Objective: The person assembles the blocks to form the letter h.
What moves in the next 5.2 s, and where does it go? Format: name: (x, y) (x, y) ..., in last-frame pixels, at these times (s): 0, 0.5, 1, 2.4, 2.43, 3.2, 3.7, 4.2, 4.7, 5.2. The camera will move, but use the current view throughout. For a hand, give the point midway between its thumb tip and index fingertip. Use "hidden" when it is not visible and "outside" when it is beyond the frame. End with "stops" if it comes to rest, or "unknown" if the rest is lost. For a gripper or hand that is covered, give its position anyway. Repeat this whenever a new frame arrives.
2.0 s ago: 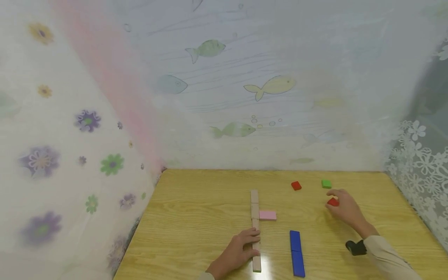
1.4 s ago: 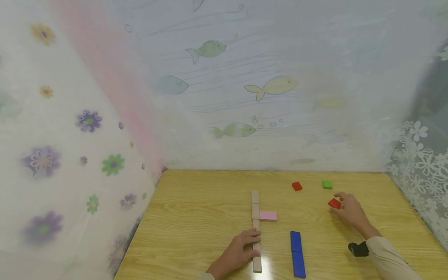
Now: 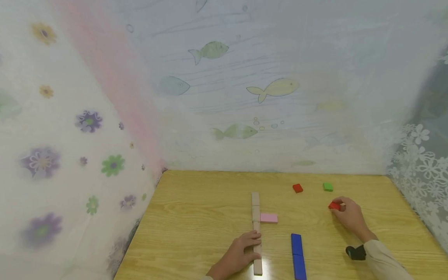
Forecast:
red square block: (335, 206) (329, 204) (320, 203) (299, 210) (299, 210) (293, 215) (287, 217) (283, 219) stops
right hand: (330, 206) (324, 205) (316, 204) (295, 211) (295, 212) (289, 216) (284, 218) (278, 220) stops

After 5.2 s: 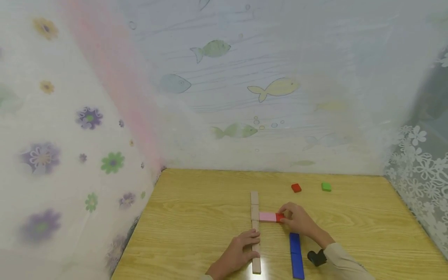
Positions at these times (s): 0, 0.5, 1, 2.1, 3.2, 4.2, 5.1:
red square block: (296, 187) (296, 187) (296, 187) (296, 187) (294, 199) (291, 218) (289, 219)
right hand: (278, 217) (284, 212) (293, 205) (293, 187) (290, 201) (287, 218) (285, 220)

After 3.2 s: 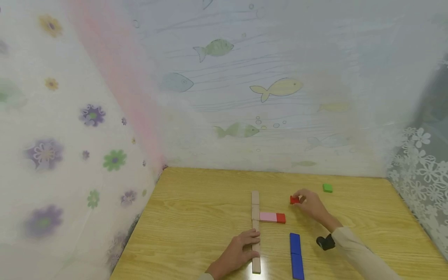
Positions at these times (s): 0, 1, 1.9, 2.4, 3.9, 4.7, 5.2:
red square block: (295, 200) (291, 218) stops
right hand: (291, 201) (288, 219) (286, 220) (288, 215) (318, 190) (323, 191) (324, 195)

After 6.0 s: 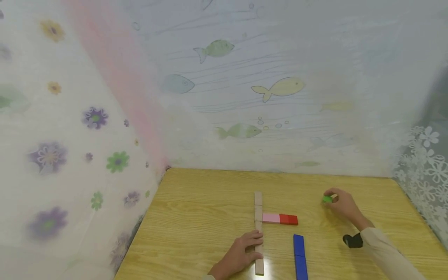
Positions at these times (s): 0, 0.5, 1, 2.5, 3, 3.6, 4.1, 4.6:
green square block: (327, 200) (318, 206) (309, 216) (299, 229) stops
right hand: (321, 200) (313, 206) (304, 216) (294, 229) (293, 230) stops

